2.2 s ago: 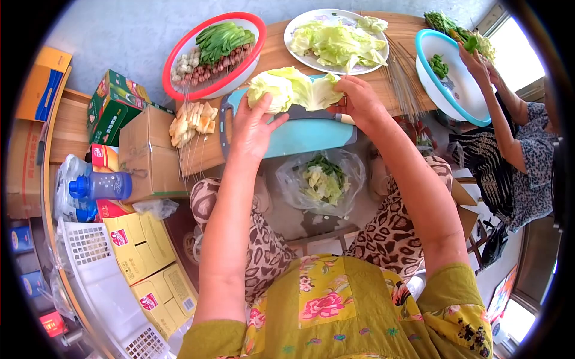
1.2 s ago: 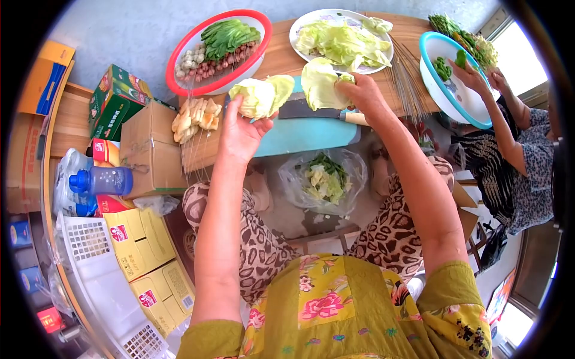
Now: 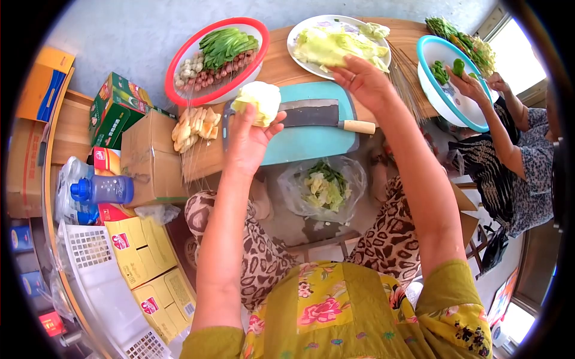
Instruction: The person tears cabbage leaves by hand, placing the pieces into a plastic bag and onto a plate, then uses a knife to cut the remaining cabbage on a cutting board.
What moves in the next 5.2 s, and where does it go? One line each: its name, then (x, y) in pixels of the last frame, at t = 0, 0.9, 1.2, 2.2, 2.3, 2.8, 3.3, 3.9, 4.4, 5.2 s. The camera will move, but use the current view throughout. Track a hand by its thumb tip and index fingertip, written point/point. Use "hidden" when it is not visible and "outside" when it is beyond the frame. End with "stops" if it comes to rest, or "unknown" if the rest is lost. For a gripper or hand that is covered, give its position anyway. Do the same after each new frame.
pale cabbage head: (258, 102) (283, 107) (285, 111) (283, 113) (285, 114) (291, 117) (284, 107) (290, 118) (261, 112) (265, 104)
large pale green cabbage leaf: (329, 54) (321, 68) (321, 68) (321, 68) (321, 68) (321, 68) hidden hidden hidden hidden
broad pale green cabbage leaf: hidden hidden (298, 95) (303, 103) (306, 103) (321, 98) (303, 74) (311, 84) (336, 77) hidden
left hand: (246, 103)/(261, 94) (286, 116)/(262, 95) (286, 118)/(273, 100) (283, 118)/(268, 104) (283, 120)/(271, 104) (274, 117)/(278, 100) (265, 110)/(269, 92) (296, 117)/(287, 103) (248, 109)/(265, 94) (238, 98)/(264, 88)
right hand: (345, 58)/(337, 58) (306, 97)/(308, 91) (309, 92)/(312, 87) (313, 94)/(316, 97) (317, 90)/(320, 92) (332, 75)/(334, 78) (318, 80)/(318, 71) (316, 96)/(317, 85) (343, 76)/(338, 78) (312, 104)/(312, 96)

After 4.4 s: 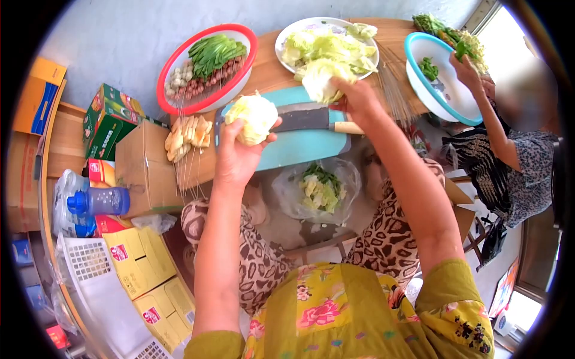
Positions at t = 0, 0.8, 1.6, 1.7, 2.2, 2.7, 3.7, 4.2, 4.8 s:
pale cabbage head: (252, 118) (255, 110) (279, 103) (279, 104) (276, 107) (277, 106) (279, 111) (276, 108) (283, 108)
small pale yellow cabbage leaf: hidden hidden hidden hidden hidden hidden (290, 99) (294, 92) (309, 92)
left hand: (239, 117)/(254, 100) (229, 106)/(254, 94) (258, 103)/(264, 96) (257, 104)/(263, 97) (255, 106)/(263, 103) (260, 106)/(257, 99) (283, 116)/(268, 100) (280, 119)/(264, 93) (281, 121)/(270, 94)
right hand: (331, 79)/(327, 81) (301, 108)/(301, 100) (295, 112)/(298, 100) (296, 112)/(301, 101) (300, 109)/(305, 103) (305, 108)/(309, 106) (302, 100)/(306, 100) (310, 91)/(312, 87) (306, 93)/(301, 88)

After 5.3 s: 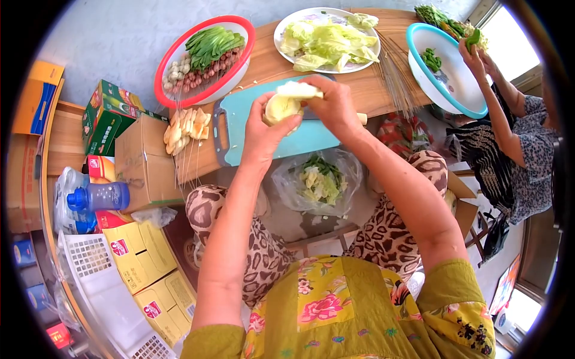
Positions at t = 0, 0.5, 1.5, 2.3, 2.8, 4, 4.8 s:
pale cabbage head: (281, 109) (255, 102) (273, 99) (270, 107) (269, 109) (275, 110) (280, 113)
small pale yellow cabbage leaf: (299, 91) (323, 84) (337, 19) stops
left hand: (299, 117)/(279, 94) (233, 98)/(253, 87) (248, 92)/(265, 87) (257, 97)/(261, 91) (256, 101)/(256, 97) (273, 108)/(261, 92) (272, 102)/(269, 102)
right hand: (306, 95)/(298, 84) (319, 94)/(313, 91) (294, 104)/(297, 92) (292, 109)/(292, 99) (290, 112)/(293, 105) (293, 112)/(296, 101) (296, 103)/(297, 94)

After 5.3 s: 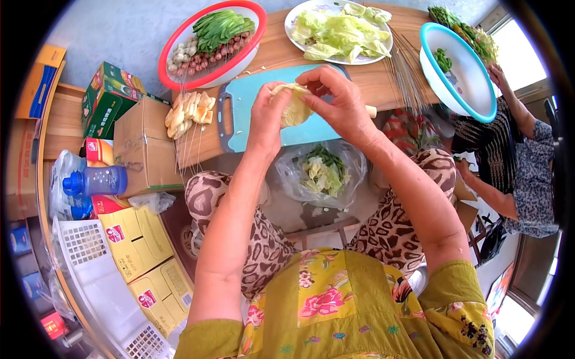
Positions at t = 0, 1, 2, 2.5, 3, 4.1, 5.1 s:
pale cabbage head: (293, 105) (283, 104) (293, 90) (292, 90) (290, 83) (271, 73) (296, 82)
curled pale yellow cabbage leaf: hidden (311, 94) (323, 87) (320, 87) (329, 68) hidden hidden
left hand: (287, 87)/(288, 87) (260, 83)/(281, 87) (291, 93)/(280, 86) (282, 89)/(280, 81) (274, 85)/(281, 75) (244, 76)/(262, 64) (285, 85)/(287, 74)
right hand: (304, 97)/(305, 84) (309, 101)/(312, 95) (318, 83)/(320, 84) (321, 88)/(320, 79) (331, 74)/(328, 72) (339, 66)/(335, 65) (318, 80)/(314, 72)

